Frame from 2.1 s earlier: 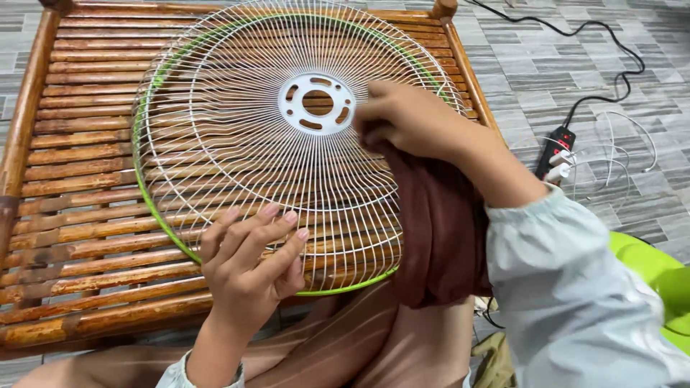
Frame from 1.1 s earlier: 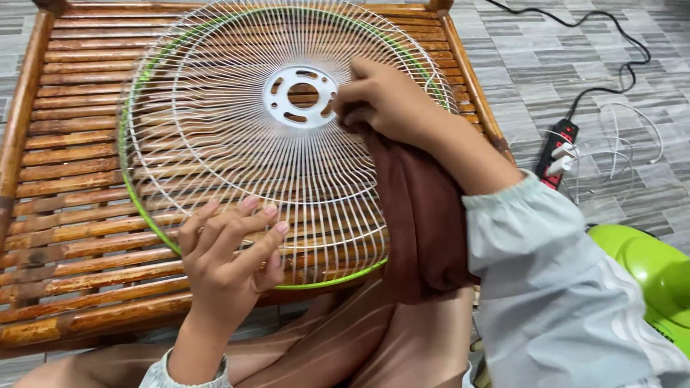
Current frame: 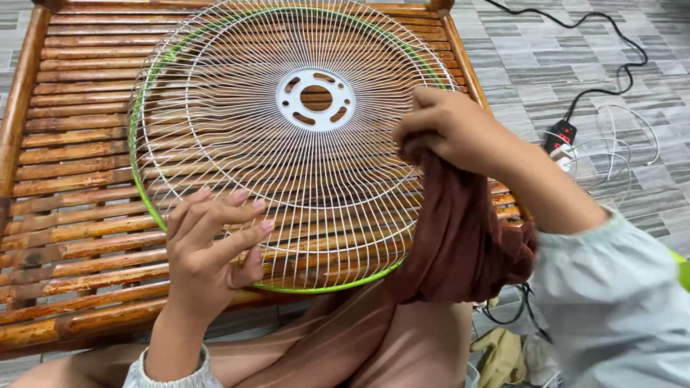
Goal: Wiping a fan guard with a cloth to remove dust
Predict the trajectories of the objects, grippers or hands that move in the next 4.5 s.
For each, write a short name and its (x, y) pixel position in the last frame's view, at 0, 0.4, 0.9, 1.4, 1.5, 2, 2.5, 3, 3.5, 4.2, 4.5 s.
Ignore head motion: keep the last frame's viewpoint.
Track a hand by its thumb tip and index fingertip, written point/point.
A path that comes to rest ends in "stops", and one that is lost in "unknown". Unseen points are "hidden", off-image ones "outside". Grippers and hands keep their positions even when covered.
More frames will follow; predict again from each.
dark brown cloth: (461, 232) (436, 216) (426, 217) (424, 219) (419, 217) (425, 215) (429, 223) (428, 220) (430, 217) (435, 208) (438, 226)
left hand: (266, 238)/(272, 229) (265, 238)/(273, 230) (266, 238)/(276, 230) (268, 240)/(276, 231) (268, 240)/(276, 231) (270, 240)/(278, 232) (272, 241)/(280, 233) (271, 241)/(279, 234) (271, 243)/(279, 234) (270, 241)/(278, 233) (279, 244)/(275, 228)
right hand: (415, 145)/(400, 142) (365, 107)/(361, 97) (330, 115)/(321, 103) (321, 131)/(317, 118) (328, 122)/(325, 110) (355, 113)/(343, 114) (350, 129)/(339, 124) (355, 120)/(340, 122) (359, 114)/(342, 119) (376, 102)/(367, 88) (370, 137)/(368, 126)

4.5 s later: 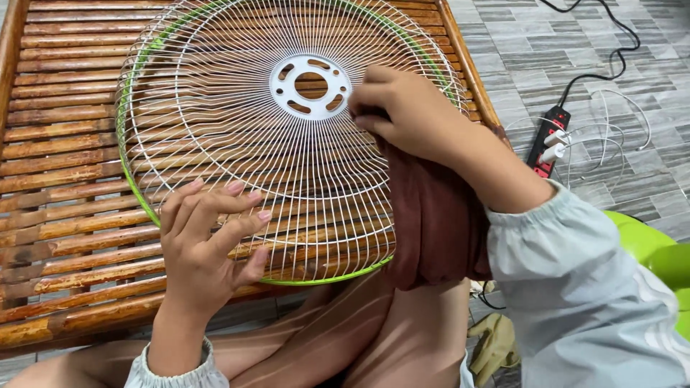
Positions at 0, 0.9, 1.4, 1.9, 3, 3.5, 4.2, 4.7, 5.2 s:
dark brown cloth: (433, 213) (454, 227) (418, 211) (451, 238) (456, 222) (443, 243) (415, 217) (431, 232) (429, 185)
left hand: (272, 234)/(268, 218) (273, 233)/(267, 216) (272, 234)/(265, 216) (273, 234)/(269, 216) (272, 242)/(270, 223) (181, 197)/(184, 188) (303, 219)/(307, 188) stops
right hand: (363, 124)/(361, 113) (409, 167)/(384, 158) (328, 113)/(321, 104) (359, 168)/(369, 163) (417, 118)/(403, 114) (389, 166)/(381, 151) (347, 130)/(331, 100) (386, 189)/(369, 137) (417, 127)/(416, 27)

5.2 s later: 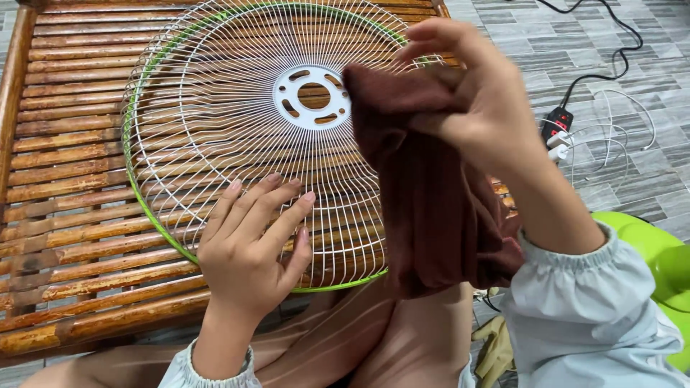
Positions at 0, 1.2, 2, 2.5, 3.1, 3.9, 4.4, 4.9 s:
dark brown cloth: (431, 189) (521, 171) (547, 233) (435, 223) (415, 218) (409, 225) (411, 230) (417, 241)
right hand: (419, 131)/(418, 33) (549, 150)/(584, 113) (558, 189)/(589, 139) (350, 150)/(348, 127) (338, 143)/(348, 114) (322, 113)/(333, 100) (341, 150)/(352, 129) (363, 182)/(379, 171)

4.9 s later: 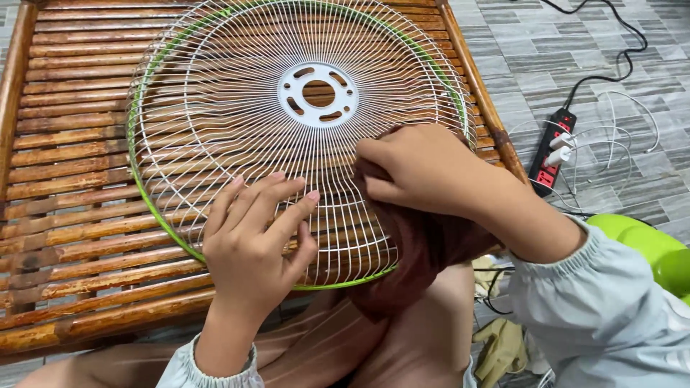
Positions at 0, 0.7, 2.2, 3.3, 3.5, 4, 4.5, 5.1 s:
white wire fan guard with green rim: (302, 128) (300, 128) (293, 125) (300, 125) (285, 124) stops
dark brown cloth: (420, 237) (409, 238) (425, 223) (401, 239) (374, 257) (362, 260) (355, 256) (350, 245)
left hand: (301, 219)/(315, 196) (289, 218)/(306, 195) (285, 217)/(299, 193) (240, 193)/(254, 179) (190, 171)/(191, 148) (258, 204)/(267, 190) (256, 211)/(263, 190) (257, 209)/(258, 201)
right hand: (367, 178)/(383, 167) (363, 185)/(367, 166) (388, 166)/(389, 150) (366, 183)/(354, 167) (337, 198)/(323, 174) (314, 185)/(316, 171) (292, 174)/(297, 161) (288, 129)/(297, 110)

